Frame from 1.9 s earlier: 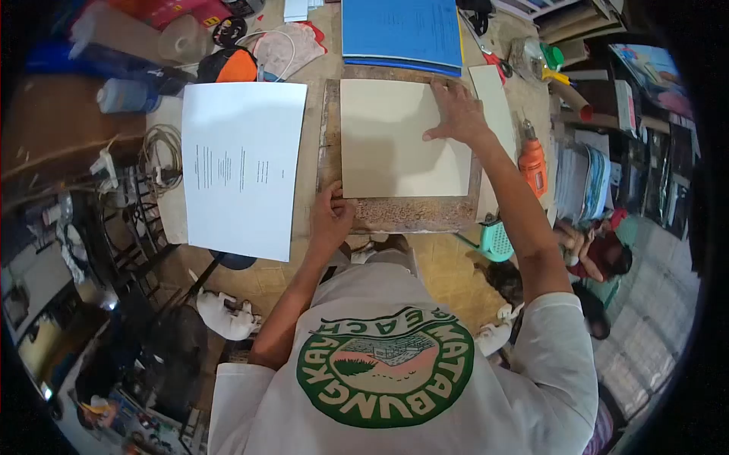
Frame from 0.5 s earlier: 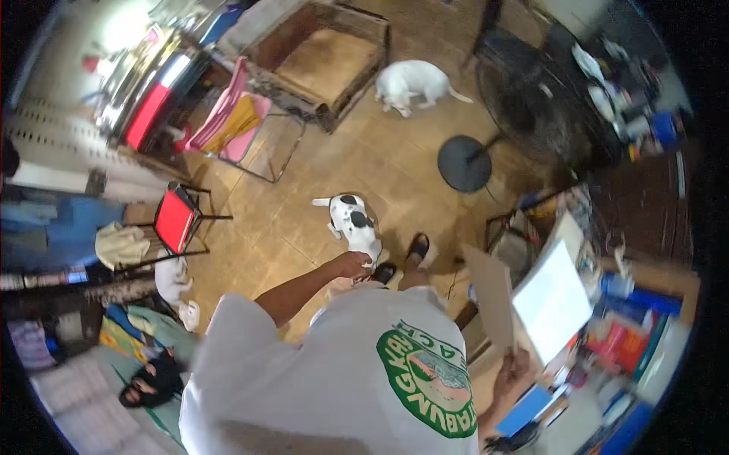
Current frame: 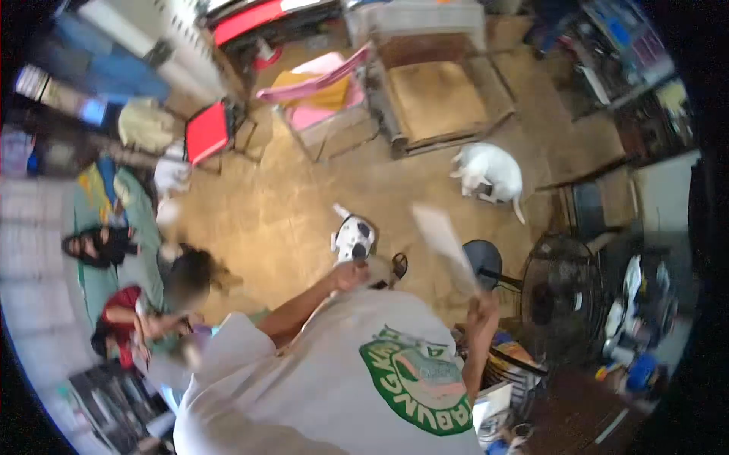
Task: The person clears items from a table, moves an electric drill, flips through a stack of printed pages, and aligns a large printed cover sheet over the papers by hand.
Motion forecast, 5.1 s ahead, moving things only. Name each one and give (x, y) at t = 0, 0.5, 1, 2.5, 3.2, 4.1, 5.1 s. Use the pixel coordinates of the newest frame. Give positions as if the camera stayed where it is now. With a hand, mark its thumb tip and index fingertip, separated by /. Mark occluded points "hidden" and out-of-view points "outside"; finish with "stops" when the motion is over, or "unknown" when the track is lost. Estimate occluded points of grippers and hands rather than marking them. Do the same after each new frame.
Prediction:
large beige cardboard sheet: (444, 247) (448, 67) (281, 42) (316, 6) outside hidden hidden
dark blue book cover: (330, 3) (330, 3) (330, 3) outside outside outside hidden
left hand: (368, 276)/(364, 272) (306, 287)/(306, 284) (199, 188)/(197, 186) (362, 3)/(364, 10) outside (323, 17)/(327, 26) (91, 88)/(88, 97)
right hand: (477, 295)/(480, 291) (480, 148)/(500, 134) (292, 67)/(296, 68) (313, 8)/(308, 12) (332, 1)/(331, 3) (292, 59)/(296, 68) (212, 195)/(211, 196)

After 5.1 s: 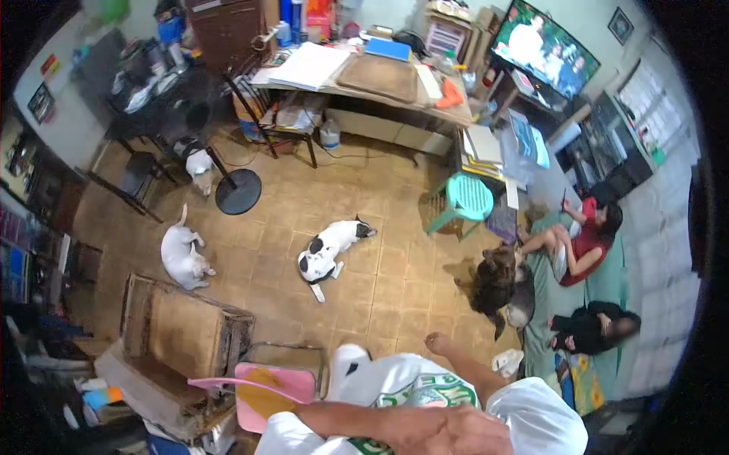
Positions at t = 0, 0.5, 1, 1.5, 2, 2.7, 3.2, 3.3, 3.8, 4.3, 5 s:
worn brown wooden board: (378, 76) (378, 76) (378, 76) (371, 76) (372, 80) (323, 114) (338, 146) (343, 140) (357, 135) (357, 138) (358, 122)
left hand: outside (546, 297)/(553, 296) (402, 111)/(405, 114) (362, 92)/(362, 97) (350, 85)/(356, 93) (280, 100)/(283, 115) (325, 126)/(317, 135) (335, 122)/(328, 129) (291, 192)/(288, 187) (292, 192)/(287, 186) (297, 197)/(295, 191)
right hand: (422, 343)/(425, 344) (425, 276)/(426, 279) (429, 147)/(427, 151) (393, 64)/(396, 66) (390, 63)/(398, 72) (370, 128)/(369, 135) (378, 168)/(375, 176) (378, 158)/(376, 164) (374, 131)/(371, 132) (372, 131)/(367, 134) (376, 120)/(376, 120)

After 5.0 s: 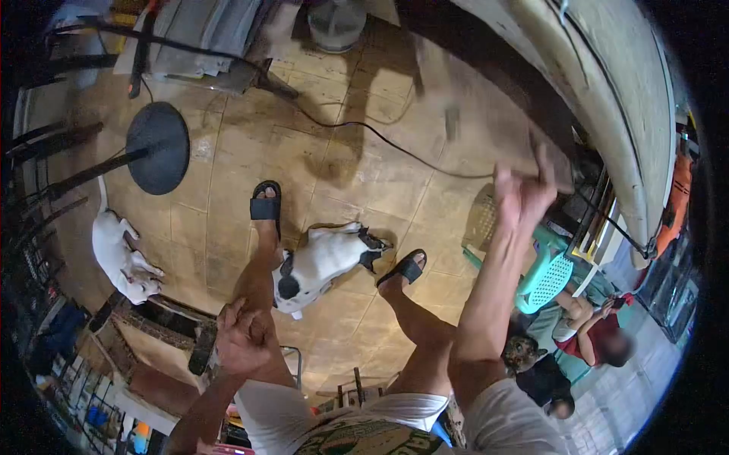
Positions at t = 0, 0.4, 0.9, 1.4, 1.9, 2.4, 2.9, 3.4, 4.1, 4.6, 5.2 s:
worn brown wooden board: (484, 114) (464, 43) (476, 83) hidden hidden hidden hidden hidden hidden hidden hidden
orange electric drill: (677, 199) (677, 199) (677, 199) (677, 199) (677, 199) (677, 199) (677, 199) (677, 195) (674, 195) (668, 196) (689, 176)
left hand: (265, 334)/(256, 315) (262, 331)/(252, 313) (268, 330)/(258, 312) (252, 329)/(241, 310) (244, 318)/(231, 301) (270, 305)/(259, 291) (620, 294)/(644, 237) unknown
right hand: (544, 153)/(537, 129) (512, 55)/(497, 37) (543, 127)/(538, 104) (513, 28)/(500, 13) (529, 62)/(509, 46) (455, 283)/(443, 281) (631, 282)/(630, 273) (664, 218)/(670, 230) stops

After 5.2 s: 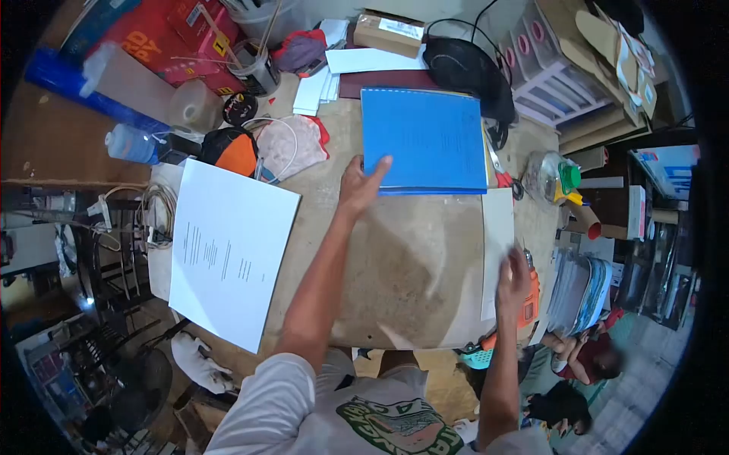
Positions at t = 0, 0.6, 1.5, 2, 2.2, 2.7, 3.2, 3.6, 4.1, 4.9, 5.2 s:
stack of blue folders: (423, 141) (416, 135) (424, 131) (424, 131) (424, 131) (422, 139) (410, 136) (410, 137) (410, 136) (413, 94) (425, 95)
small cardboard box with labels: (390, 33) (384, 33) (426, 134) (426, 134) (426, 134) (426, 134) (436, 168) (439, 166) (435, 162) (412, 77) (409, 77)
white paper strip: (374, 60) (374, 60) (380, 56) (355, 40) (373, 105) (394, 124) (400, 128) (404, 132) (402, 125) hidden hidden
black pouch bag: (469, 74) (469, 74) (469, 74) (440, 55) (436, 56) (456, 89) (475, 129) (477, 129) (476, 122) (469, 79) (483, 99)
left hand: (387, 159)/(377, 162) (384, 151)/(373, 158) (349, 56)/(339, 63) (310, 34)/(320, 40) (326, 116)/(327, 112) (374, 128)/(358, 121) (383, 134)/(364, 133) (380, 133)/(369, 133) (373, 121)/(371, 127) (359, 43)/(335, 38) (417, 75)/(392, 43)
right hand: (505, 262)/(515, 248) (406, 44)/(401, 18) (476, 101)/(480, 85) (454, 88)/(457, 43) (449, 82)/(443, 46) (482, 72)/(482, 35) (478, 145)/(488, 110) (472, 144)/(494, 114) (474, 142)/(494, 111) (428, 41)/(431, 27) (494, 101)/(500, 95)

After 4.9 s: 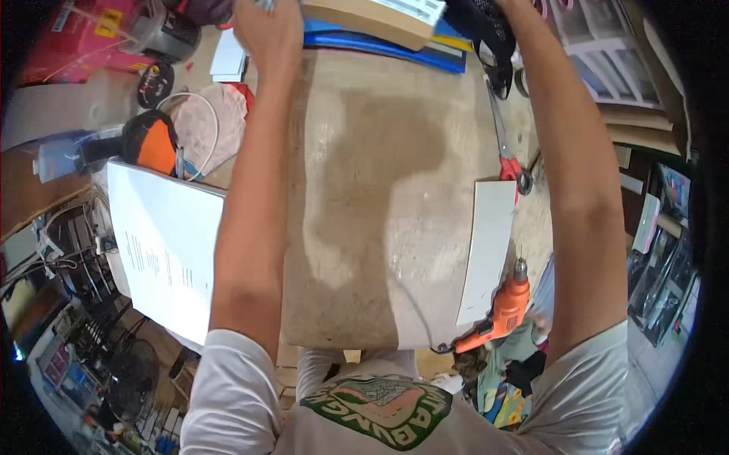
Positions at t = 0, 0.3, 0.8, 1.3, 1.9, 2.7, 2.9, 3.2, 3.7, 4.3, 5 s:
stack of blue folders: (382, 40) (401, 42) (401, 57) stops
small cardboard box with labels: (376, 14) (373, 11) (368, 6) (362, 2) stops
black pouch bag: (478, 23) outside stops
narrow beige cardboard strip: (487, 250) (487, 250) (473, 245) (388, 316) (330, 353) (327, 349) (284, 321) (314, 366) (317, 371) (308, 364) (283, 382)
left hand: outside (390, 10)/outside (386, 9)/outside (270, 298)/(233, 278) (298, 337)/(315, 334) (302, 328)/(338, 322) (295, 321)/(333, 320) (301, 323)/(341, 323) (296, 321)/(331, 323) (287, 323)/(317, 326) (269, 318)/(287, 314)
right hand: outside (519, 67)/(528, 58) (465, 271)/(490, 248) (378, 306)/(366, 279) (349, 336)/(327, 316) (367, 327)/(351, 302) (327, 292)/(300, 276) (351, 348)/(324, 337) (346, 363)/(326, 346) (332, 359)/(328, 342) (311, 374)/(288, 359)

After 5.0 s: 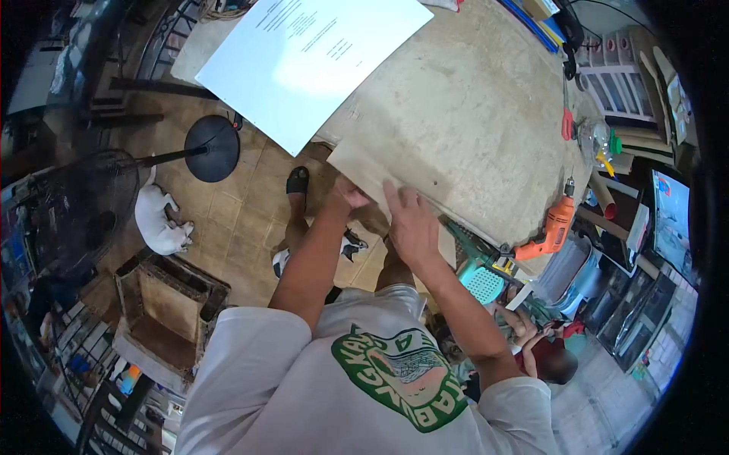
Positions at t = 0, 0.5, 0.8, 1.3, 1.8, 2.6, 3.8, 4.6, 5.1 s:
narrow beige cardboard strip: (390, 199) (399, 207) (514, 242) (530, 132) (388, 194) (506, 205) (450, 242) (392, 238) (540, 439)
left hand: (359, 156)/(385, 155) (352, 154)/(367, 156) (352, 155)/(370, 155) (348, 151)/(367, 153) (345, 156)/(366, 159) (154, 76)/(163, 84) (186, 22)/(192, 9) outside (198, 12)/outside
right hand: (405, 216)/(394, 181) (401, 223)/(397, 192) (507, 247)/(522, 236) (528, 142)/(533, 140) (409, 215)/(394, 184) (508, 218)/(509, 205) (447, 253)/(453, 248) (355, 302)/(352, 305) (532, 376)/(535, 367)

